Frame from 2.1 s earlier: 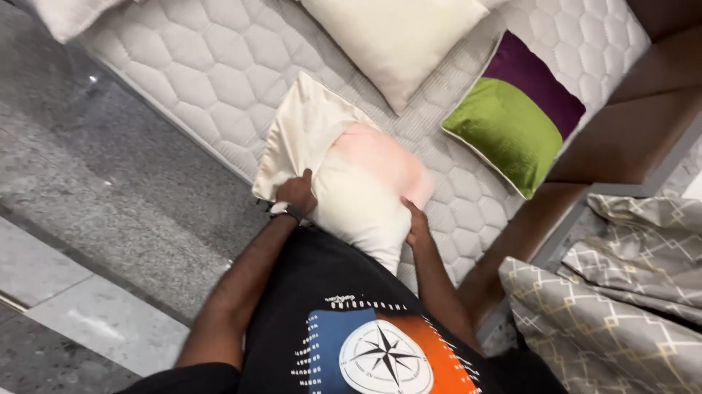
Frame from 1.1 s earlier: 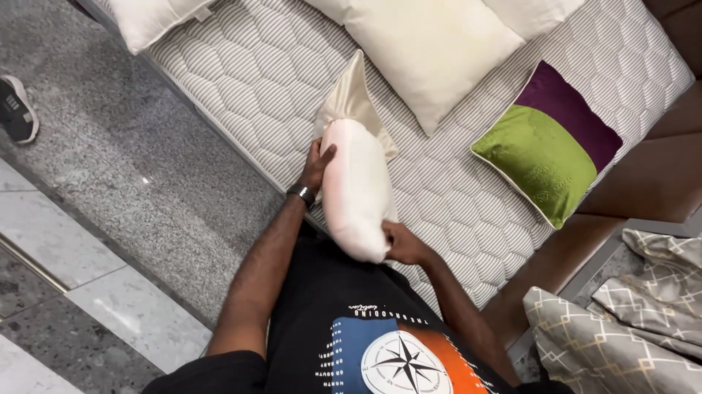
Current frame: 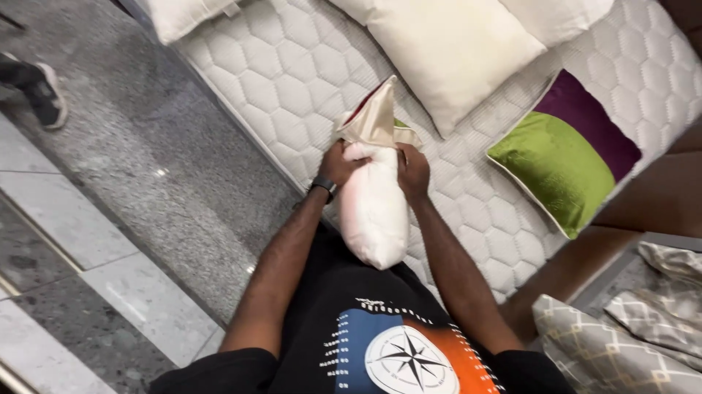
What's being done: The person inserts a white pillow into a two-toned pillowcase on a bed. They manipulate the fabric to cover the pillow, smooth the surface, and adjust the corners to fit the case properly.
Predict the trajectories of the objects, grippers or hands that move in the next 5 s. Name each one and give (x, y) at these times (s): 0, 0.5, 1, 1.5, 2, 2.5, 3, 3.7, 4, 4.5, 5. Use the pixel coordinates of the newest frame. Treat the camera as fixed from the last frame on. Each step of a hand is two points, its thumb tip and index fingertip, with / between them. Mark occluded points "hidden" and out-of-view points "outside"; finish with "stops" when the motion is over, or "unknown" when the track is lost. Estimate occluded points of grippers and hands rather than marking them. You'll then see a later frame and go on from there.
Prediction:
white pillow insert with pink stain: (373, 206) (377, 217) (376, 214) (378, 220) (380, 230) (374, 220) (363, 207) (349, 214) (356, 224) (365, 235) (359, 233)
red and green pillowcase with cream back: (375, 123) (379, 152) (380, 143) (379, 150) (390, 170) (369, 154) (338, 142) (335, 137) (339, 146) (353, 151) (368, 160)
left hand: (374, 161)/(359, 142) (366, 157)/(352, 148) (383, 169)/(369, 162) (359, 187)/(351, 166) (360, 191)/(357, 173) (316, 174)/(317, 175) (310, 181)/(297, 160) (335, 164)/(320, 142) (351, 160)/(338, 156) (382, 189)/(377, 184) (382, 204)/(395, 199)
right hand: (397, 150)/(396, 145) (404, 196)/(405, 192) (401, 186)/(407, 165) (411, 189)/(403, 179) (414, 218)/(416, 208) (430, 205)/(411, 206) (410, 194)/(404, 203) (382, 174)/(380, 164) (363, 178)/(360, 169) (381, 187)/(382, 160) (392, 204)/(402, 182)

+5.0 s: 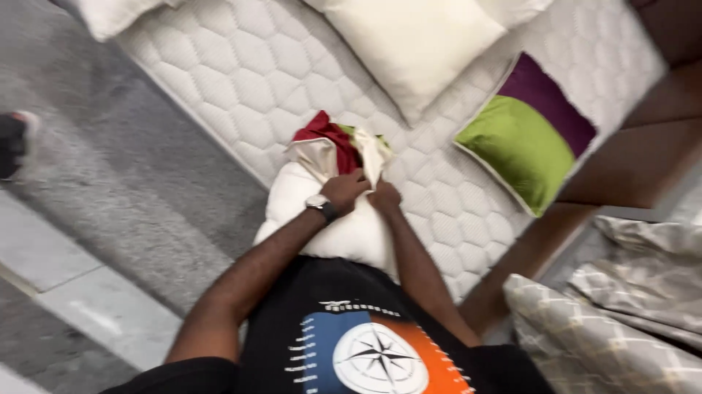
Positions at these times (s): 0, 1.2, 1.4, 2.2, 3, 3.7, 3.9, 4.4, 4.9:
white pillow insert with pink stain: (335, 224) (332, 219) (333, 218) (387, 185) (348, 213) (345, 217) (344, 215) (342, 222) (355, 231)
red and green pillowcase with cream back: (340, 150) (352, 162) (354, 163) (382, 126) (341, 134) (334, 130) (343, 125) (341, 139) (359, 157)
left hand: (355, 194)/(368, 188) (354, 232)/(379, 203) (355, 233)/(381, 200) (383, 177)/(385, 165) (299, 186)/(309, 187) (316, 172)/(314, 165) (327, 169)/(321, 157) (315, 175)/(310, 164) (320, 197)/(318, 193)
right hand: (368, 193)/(378, 171) (384, 196)/(385, 181) (383, 195)/(384, 183) (455, 160)/(446, 146) (343, 195)/(357, 166) (353, 160)/(358, 156) (349, 154)/(346, 143) (346, 173)/(353, 166) (393, 190)/(395, 183)

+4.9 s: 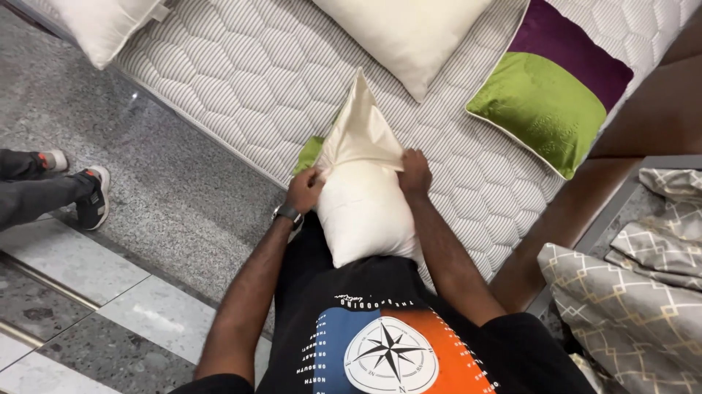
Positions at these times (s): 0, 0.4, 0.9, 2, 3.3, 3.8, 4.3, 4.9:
white pillow insert with pink stain: (365, 210) (373, 203) (346, 181) (342, 198) (319, 196) (318, 198) (319, 202) (339, 198)
red and green pillowcase with cream back: (358, 134) (360, 131) (348, 99) (325, 110) (315, 107) (320, 117) (333, 127) (311, 147)
left hand: (324, 180)/(323, 177) (334, 186)/(329, 170) (322, 164)/(296, 132) (361, 168)/(343, 145) (332, 188)/(301, 137) (321, 168)/(299, 152) (318, 151)/(302, 153) (285, 182)/(296, 176)
right hand: (399, 163)/(400, 155) (400, 178)/(403, 183) (396, 147)/(401, 141) (362, 160)/(356, 145) (337, 152)/(349, 135) (334, 170)/(341, 169) (341, 195)/(349, 196) (357, 161)/(353, 148)

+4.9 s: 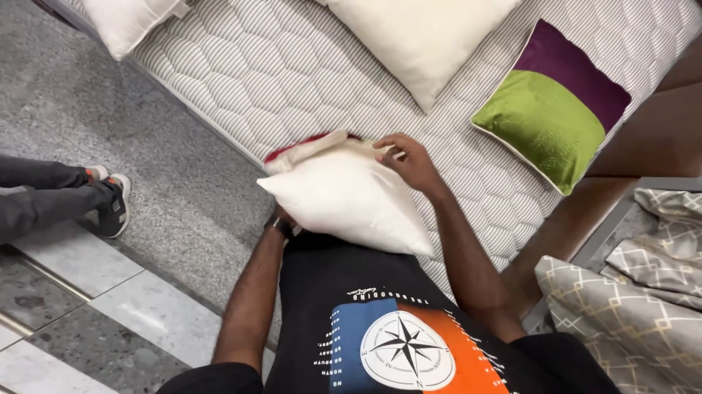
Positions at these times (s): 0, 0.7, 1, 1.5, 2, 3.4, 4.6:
red and green pillowcase with cream back: (324, 148) (322, 154) (327, 159) (342, 156) (351, 157) (360, 160) (354, 151)
left hand: (292, 182)/(303, 177) (293, 172)/(295, 173) (307, 182)/(311, 172) (315, 177)/(316, 181) (328, 189)/(320, 187) (327, 200)/(326, 183) (323, 187)/(316, 170)
right hand: (374, 161)/(370, 148) (361, 172)/(361, 169) (364, 174)/(366, 173) (364, 177)/(373, 174) (373, 182)/(382, 178) (407, 198)/(408, 195) (395, 186)/(397, 174)

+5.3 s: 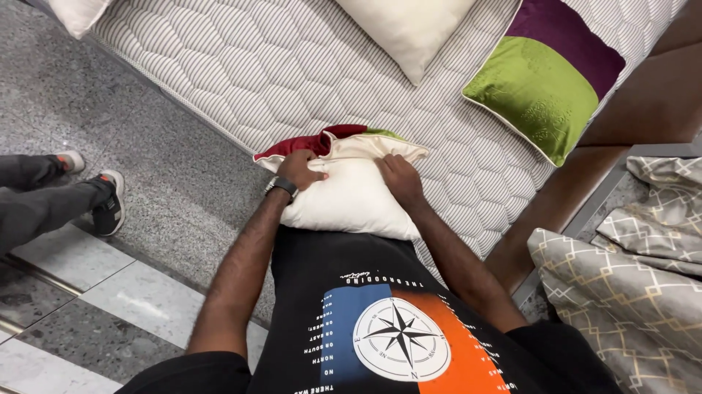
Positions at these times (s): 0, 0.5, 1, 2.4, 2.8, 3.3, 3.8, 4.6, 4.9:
white pillow insert with pink stain: (349, 197) (352, 204) (349, 207) (344, 132) (327, 165) (327, 162) (335, 152) (324, 156) (329, 158)
red and green pillowcase with cream back: (342, 146) (342, 151) (344, 151) (324, 67) (331, 114) (318, 112) (310, 108) (301, 106) (304, 106)
left hand: (328, 178)/(315, 162) (330, 173)/(321, 163) (358, 216)/(356, 169) (315, 156)/(316, 135) (303, 173)/(303, 171) (313, 175)/(307, 176) (322, 153)/(301, 141) (317, 149)/(291, 135) (308, 149)/(292, 138)
right hand: (382, 171)/(377, 159) (380, 190)/(387, 193) (369, 200)/(374, 189) (338, 193)/(361, 115) (317, 179)/(315, 146) (320, 154)/(312, 132) (322, 107)/(331, 116) (314, 149)/(306, 132) (304, 139)/(304, 127)

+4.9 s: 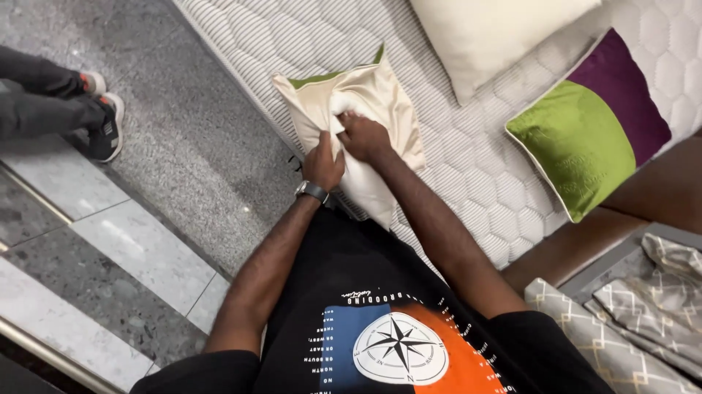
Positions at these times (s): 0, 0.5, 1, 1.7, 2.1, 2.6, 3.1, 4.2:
white pillow insert with pink stain: (360, 164) (354, 167) (344, 169) (357, 200) (409, 172) (382, 132) (367, 116) (361, 166)
red and green pillowcase with cream back: (351, 107) (346, 107) (353, 112) (378, 160) (394, 135) (379, 131) (378, 124) (384, 143)
left hand: (342, 151)/(330, 136) (334, 153)/(323, 138) (341, 157)/(306, 145) (357, 160)/(331, 153) (404, 141)/(382, 138) (367, 163)/(355, 169) (344, 163)/(335, 168) (353, 191)/(351, 158)
right hand: (341, 139)/(343, 126) (327, 135)/(328, 111) (348, 120)/(353, 107) (365, 211)/(379, 175) (378, 226)/(385, 199) (381, 146)/(379, 128) (340, 122)/(346, 124) (370, 214)/(377, 192)

